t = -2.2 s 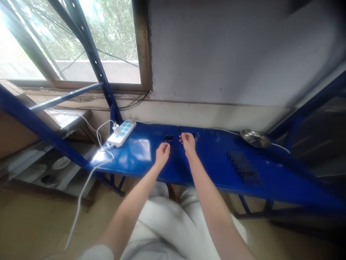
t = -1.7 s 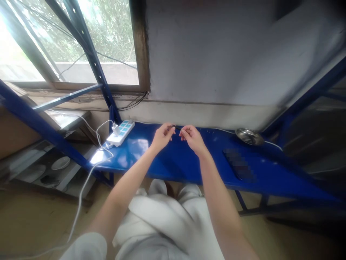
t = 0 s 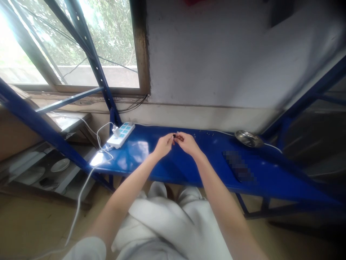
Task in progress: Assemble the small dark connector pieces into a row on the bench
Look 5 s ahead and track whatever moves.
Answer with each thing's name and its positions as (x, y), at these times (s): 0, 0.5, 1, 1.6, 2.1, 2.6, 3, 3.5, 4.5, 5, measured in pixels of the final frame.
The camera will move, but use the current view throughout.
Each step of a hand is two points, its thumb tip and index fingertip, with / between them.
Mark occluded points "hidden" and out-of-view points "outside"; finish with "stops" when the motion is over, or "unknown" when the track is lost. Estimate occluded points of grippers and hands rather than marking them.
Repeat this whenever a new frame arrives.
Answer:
small dark connector piece: (175, 136) (181, 137) (191, 141) stops
small dark connector piece: (169, 139) (169, 139) (169, 139) (169, 139) (169, 139) (169, 139) (169, 139) (170, 139) (172, 136) (176, 134)
left hand: (173, 137)/(176, 136) (168, 142)/(171, 140) (165, 148)/(167, 149) (165, 149)/(167, 150) (165, 150)/(168, 150) (165, 150)/(167, 150) (165, 150)/(168, 150) (165, 150)/(167, 151) (165, 150)/(168, 150) (176, 139)/(175, 131)
right hand: (175, 139)/(175, 142) (180, 138)/(181, 139) (192, 143)/(192, 146) (190, 143)/(190, 144) (193, 145)/(193, 144) (192, 146)/(194, 145) (178, 147)/(179, 143) (169, 142)/(171, 136) (172, 140)/(171, 138) (180, 138)/(176, 137)

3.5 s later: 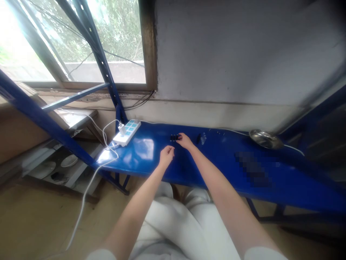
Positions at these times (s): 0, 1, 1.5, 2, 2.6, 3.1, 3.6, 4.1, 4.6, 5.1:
small dark connector piece: (177, 137) (180, 135) (186, 134) (191, 131) (190, 130) (180, 133) (178, 134) (184, 135) (191, 136) (201, 142)
small translucent connector sleeve: hidden hidden hidden hidden hidden (190, 134) (191, 132) (186, 131) (198, 131) (206, 141)
left hand: (172, 149)/(175, 150) (173, 150)/(175, 149) (186, 138)/(185, 130) (186, 134)/(188, 131) (186, 130)/(184, 139) (180, 130)/(179, 135) (180, 132)/(177, 135) (184, 132)/(183, 135) (175, 138)/(174, 138) (172, 148)/(173, 149)
right hand: (177, 141)/(178, 134) (180, 139)/(178, 137) (190, 137)/(185, 136) (196, 131)/(192, 130) (196, 131)/(193, 127) (196, 136)/(191, 134) (194, 137)/(192, 136) (185, 138)/(185, 138) (190, 135)/(191, 138) (201, 143)/(202, 145)

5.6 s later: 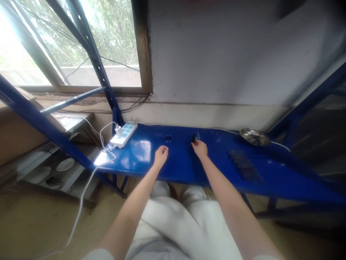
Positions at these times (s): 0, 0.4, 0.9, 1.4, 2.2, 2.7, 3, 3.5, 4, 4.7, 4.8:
left hand: (167, 149)/(169, 151) (167, 149)/(168, 151) (167, 149)/(168, 151) (167, 149)/(169, 151) (167, 149)/(169, 150) (167, 150)/(169, 151) (167, 150)/(169, 151) (167, 149)/(169, 150) (167, 149)/(169, 151) (171, 136)/(171, 133) (170, 137)/(170, 134)
right hand: (193, 143)/(193, 144) (194, 145)/(194, 145) (197, 145)/(197, 146) (196, 146)/(198, 146) (199, 145)/(199, 145) (199, 146)/(199, 145) (197, 145)/(198, 145) (195, 145)/(197, 145) (202, 148)/(201, 146) (197, 145)/(197, 144) (196, 146)/(196, 145)

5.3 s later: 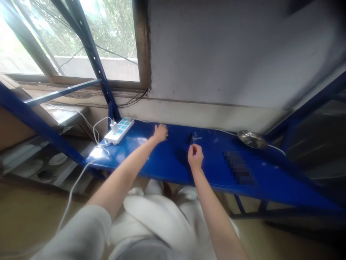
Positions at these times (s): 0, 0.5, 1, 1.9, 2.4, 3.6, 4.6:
small dark connector piece: (166, 135) (177, 133) (181, 133) (172, 134) (176, 136) (188, 144) (189, 144)
left hand: (167, 135)/(167, 136) (180, 134)/(182, 132) (178, 133)/(179, 134) (173, 129)/(173, 135) (178, 134)/(174, 138) (160, 145)/(162, 147) (161, 147)/(162, 148)
right hand: (191, 147)/(190, 146) (194, 134)/(186, 143) (188, 129)/(188, 140) (182, 137)/(182, 137) (182, 138)/(183, 138) (189, 145)/(189, 146) (193, 146)/(194, 148)

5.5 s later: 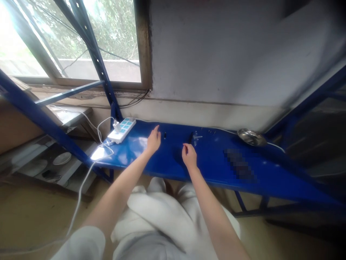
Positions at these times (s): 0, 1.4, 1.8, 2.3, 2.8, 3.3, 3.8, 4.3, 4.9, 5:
small dark connector piece: (165, 135) (177, 134) (178, 136) (176, 135) (174, 136) (176, 136) (184, 140) (187, 146) (190, 148) (190, 148)
left hand: (160, 133)/(159, 126) (176, 133)/(177, 133) (175, 133)/(175, 135) (174, 131)/(171, 139) (175, 133)/(173, 135) (175, 132)/(173, 135) (188, 142)/(186, 141) (190, 147)/(187, 146) stops
right hand: (185, 147)/(182, 145) (183, 132)/(183, 143) (183, 132)/(183, 143) (182, 136)/(183, 145) (180, 138)/(180, 141) (180, 140)/(179, 141) (196, 139)/(196, 139) (197, 148)/(197, 148) stops

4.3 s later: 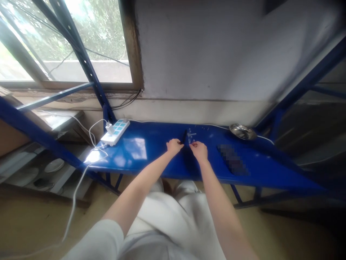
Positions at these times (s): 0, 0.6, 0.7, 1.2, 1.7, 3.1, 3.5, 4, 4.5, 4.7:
small dark connector piece: (181, 144) (184, 146) (184, 146) (184, 144) (168, 127) (170, 134) (169, 136) (158, 134) stops
left hand: (184, 145)/(181, 144) (185, 146)/(184, 147) (186, 146)/(183, 146) (182, 144)/(184, 143) (171, 129)/(171, 127) (172, 134)/(173, 133) (174, 137)/(172, 137) (160, 136)/(159, 137) (157, 138)/(156, 139) (158, 137)/(156, 138)
right hand: (191, 145)/(191, 146) (190, 147)/(191, 147) (190, 147)/(191, 147) (191, 147)/(191, 148) (188, 138)/(189, 138) (176, 139)/(176, 140) (173, 138)/(174, 140) (177, 143)/(176, 138) (178, 145)/(177, 141) (179, 145)/(177, 141)

